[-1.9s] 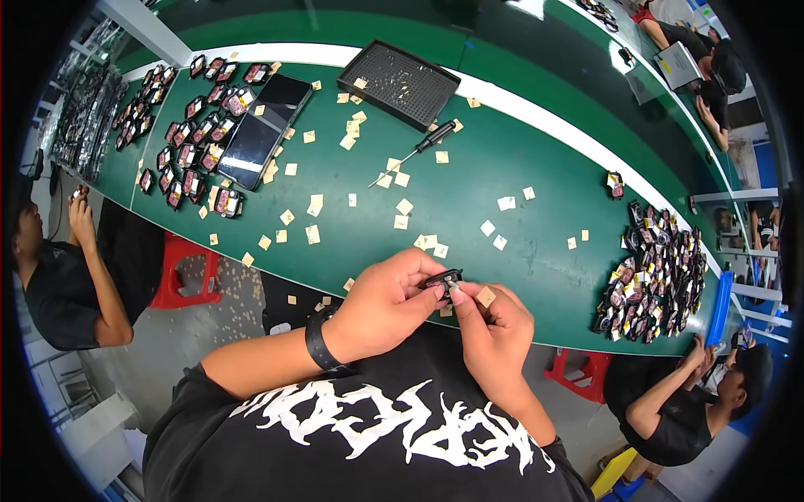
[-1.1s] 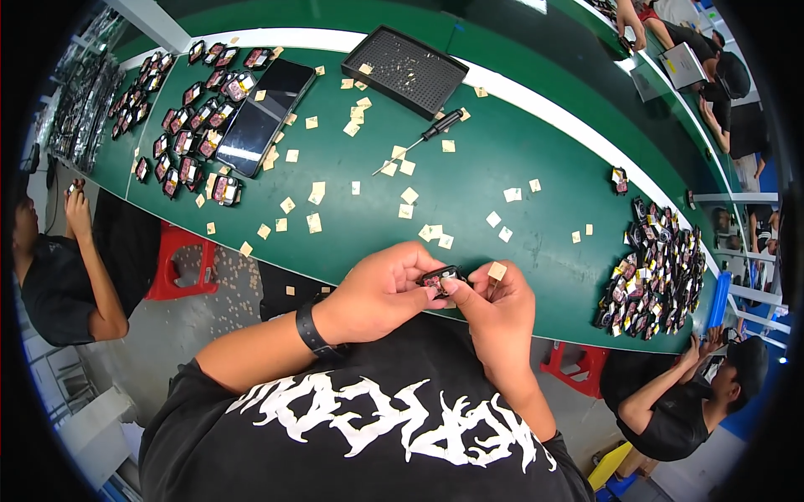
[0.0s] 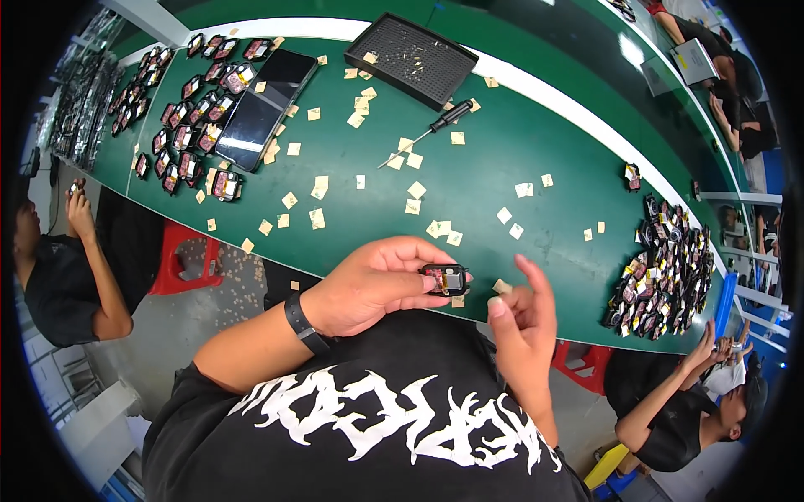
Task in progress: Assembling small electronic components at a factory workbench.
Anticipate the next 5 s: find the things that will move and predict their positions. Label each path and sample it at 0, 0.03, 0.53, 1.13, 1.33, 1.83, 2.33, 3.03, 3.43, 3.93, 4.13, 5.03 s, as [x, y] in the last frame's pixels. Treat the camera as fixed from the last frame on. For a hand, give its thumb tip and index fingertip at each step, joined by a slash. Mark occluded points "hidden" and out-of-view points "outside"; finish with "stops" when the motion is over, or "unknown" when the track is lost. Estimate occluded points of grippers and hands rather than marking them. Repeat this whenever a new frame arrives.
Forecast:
black watch case with red circuit board: [443, 280] [443, 279] [450, 281] [449, 289] [453, 308] [456, 325] [458, 335] [456, 344] [459, 340] [455, 341] [444, 321] [162, 145]
metal tweezers: hidden hidden hidden hidden [474, 351] [458, 350] [454, 363] [451, 369] [456, 365] [449, 364] [457, 348] hidden
left hand: [432, 276]/[454, 260] [432, 275]/[455, 260] [432, 285]/[460, 262] [433, 289]/[459, 269] [433, 305]/[464, 284] [431, 321]/[464, 302] [433, 326]/[465, 313] [435, 333]/[467, 322] [437, 330]/[467, 317] [435, 330]/[466, 316] [427, 329]/[455, 305] [163, 146]/[163, 134]
right hand: [507, 295]/[506, 268] [510, 290]/[514, 263] [600, 199]/[627, 178] [500, 356]/[491, 340] [491, 351]/[492, 337] [487, 349]/[489, 340] [485, 365]/[483, 352] [485, 374]/[483, 360] [489, 372]/[488, 356] [484, 368]/[482, 357] [495, 358]/[493, 345] [628, 182]/[641, 165]

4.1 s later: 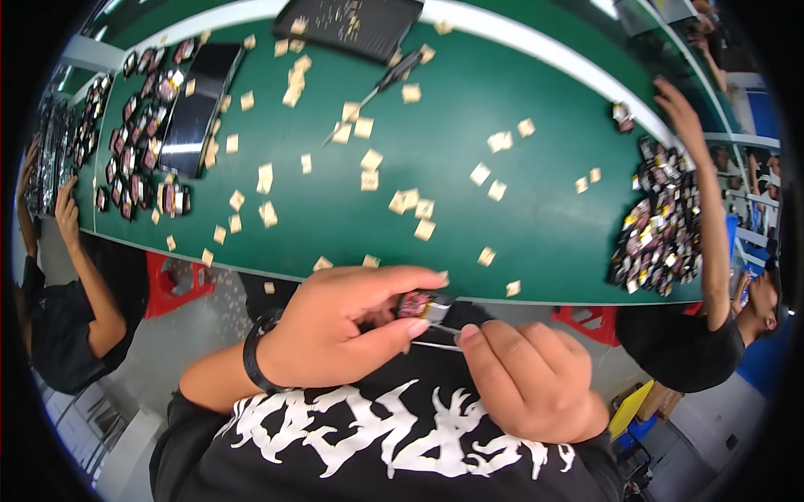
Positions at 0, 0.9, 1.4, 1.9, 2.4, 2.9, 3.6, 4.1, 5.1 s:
black watch case with red circuit board: [423, 307] [112, 174] [120, 165] hidden hidden hidden hidden hidden hidden
black watch case with red circuit board: [622, 115] [626, 120] [621, 150] [413, 254] [437, 258] [432, 217] [438, 230] [438, 230] [446, 240]
metal tweezers: [442, 338] hidden hidden [439, 294] [471, 271] [494, 253] [466, 250] [468, 250] [480, 238]
small tan adhesive backing square: hidden hidden hidden hidden [431, 246] [435, 211] [442, 224] [442, 227] hidden
left hand: [405, 320]/[433, 288] [112, 176]/[111, 164] [111, 168]/[105, 164] [384, 234]/[420, 196] [438, 279]/[450, 213] [437, 234]/[439, 221] [438, 243]/[437, 212] [435, 246]/[443, 222] [442, 252]/[448, 238]
right hand: [488, 343]/[482, 330] [616, 123]/[627, 104] [597, 152]/[615, 123] [424, 272]/[439, 246] [460, 250]/[458, 233] [498, 251]/[483, 253] [465, 256]/[471, 260] [459, 260]/[479, 255] [469, 257]/[473, 255]

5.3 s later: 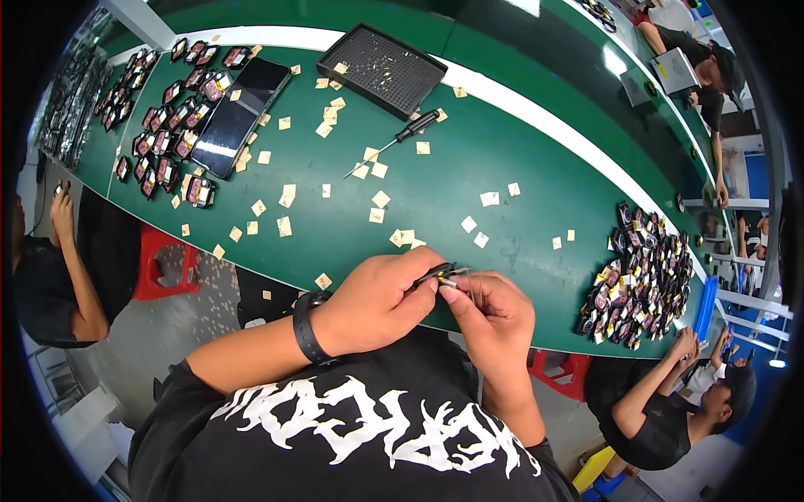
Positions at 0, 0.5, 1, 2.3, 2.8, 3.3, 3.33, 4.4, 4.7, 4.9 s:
black watch case with red circuit board: [436, 274] [444, 275] [441, 284] [447, 323] [447, 332] [438, 323] [439, 321] hidden hidden hidden
metal tweezers: [467, 276] [484, 277] [501, 278] [488, 361] [441, 389] [412, 372] [411, 369] hidden hidden hidden
small tan adhesive backing square: hidden hidden hidden [473, 369] [418, 390] hidden hidden hidden hidden hidden
left hand: [431, 284]/[442, 272] [427, 291]/[446, 270] [425, 298]/[446, 281] [412, 327]/[470, 290] [410, 338]/[469, 295] [404, 344]/[445, 295] [404, 342]/[444, 293] [152, 118]/[147, 118] [155, 106]/[144, 101] [168, 108]/[161, 101]
right hand: [449, 291]/[452, 285] [449, 292]/[455, 281] [451, 285]/[458, 279] [453, 347]/[466, 327] [449, 358]/[440, 347] [433, 348]/[428, 333] [431, 347]/[426, 332] [593, 307]/[613, 302] [575, 281]/[616, 279] [578, 273]/[612, 273]

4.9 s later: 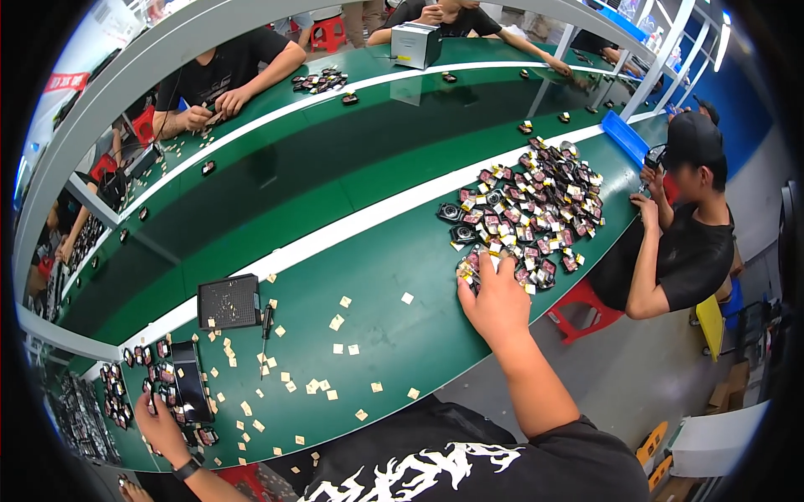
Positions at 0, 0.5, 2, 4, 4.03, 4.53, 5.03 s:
black watch case with red circuit board: hidden [460, 272] [315, 354] hidden hidden [318, 389] [325, 394]
metal tweezers: hidden [462, 286] [389, 395] hidden hidden hidden hidden
left hand: [153, 397]/[145, 395] [318, 374]/[316, 362] [311, 357]/[305, 337] [309, 396]/[303, 385] [310, 396]/[303, 384] [320, 400]/[312, 389] [325, 407]/[318, 394]
right hand: [463, 285]/[487, 254] [459, 290]/[474, 268] [399, 384]/[390, 373] [327, 394]/[328, 387] [328, 395]/[329, 388] [334, 396]/[336, 391] [334, 388]/[334, 377]

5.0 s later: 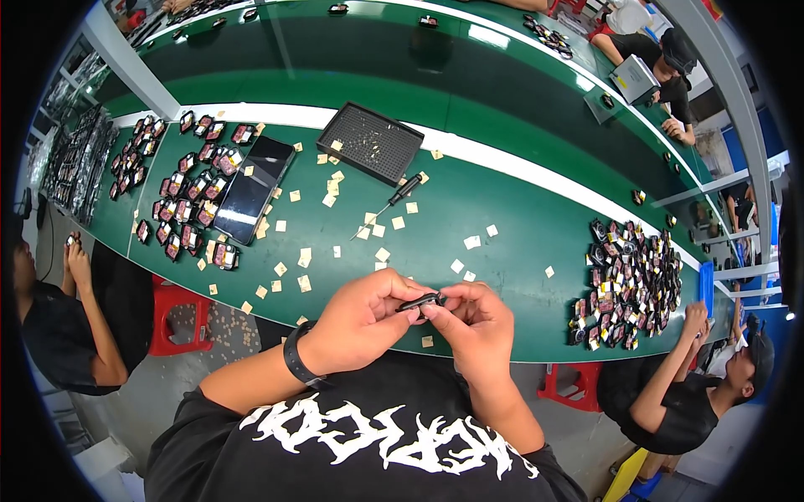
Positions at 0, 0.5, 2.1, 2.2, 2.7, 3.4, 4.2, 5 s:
black watch case with red circuit board: [421, 302] [412, 311] [396, 321] [391, 318] [180, 199] hidden hidden hidden
black watch case with red circuit board: hidden [500, 320] [486, 320] [491, 321] [502, 323] [464, 325] [421, 320] [425, 308]
left hand: [411, 315]/[418, 299] [405, 321]/[413, 305] [386, 338]/[406, 300] [382, 332]/[400, 297] [188, 202]/[183, 203] [315, 262]/[318, 233] [410, 332]/[433, 295] [408, 313]/[429, 290]
right hand: [433, 303]/[438, 292] [426, 312]/[420, 310] [460, 336]/[482, 341] [470, 338]/[490, 335] [496, 336]/[511, 308] [442, 338]/[467, 305] [429, 335]/[430, 315] [440, 331]/[446, 324]

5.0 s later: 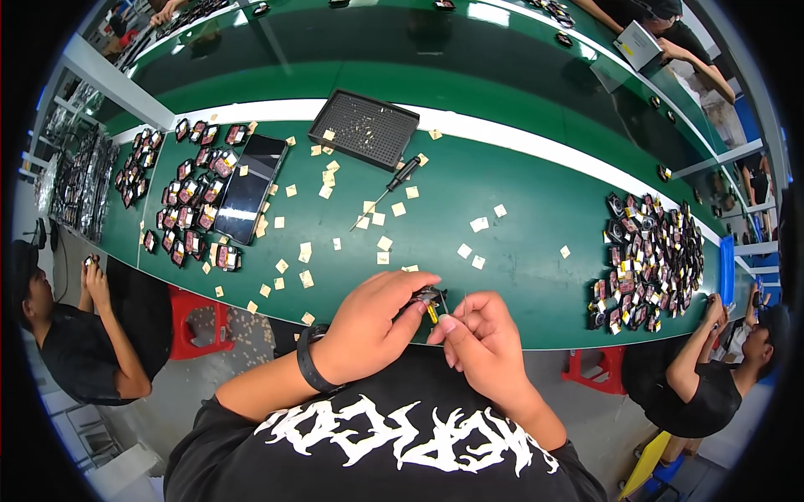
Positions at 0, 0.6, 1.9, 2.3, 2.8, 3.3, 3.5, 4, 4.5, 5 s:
black watch case with red circuit board: [428, 299] [429, 298] [427, 304] [432, 307] [430, 321] [427, 321] [428, 324] [429, 336] [418, 340] [423, 355]
metal tweezers: [445, 309] [437, 319] [469, 304] hidden hidden hidden hidden hidden hidden hidden
left hand: [414, 304]/[433, 279] [417, 308]/[434, 281] [423, 314]/[430, 301] [428, 318]/[435, 304] [419, 334]/[434, 316] [420, 336]/[437, 309] [421, 340]/[443, 301] [410, 351]/[440, 304] [396, 338]/[435, 309] [397, 355]/[441, 320]
right hand: [448, 321]/[454, 314] [442, 319]/[458, 318] [448, 325]/[453, 314] [443, 321]/[448, 310] [443, 320]/[449, 307] [441, 321]/[443, 323] [435, 324]/[438, 328] [440, 339]/[446, 333] [462, 356]/[479, 361] [467, 393]/[463, 379]

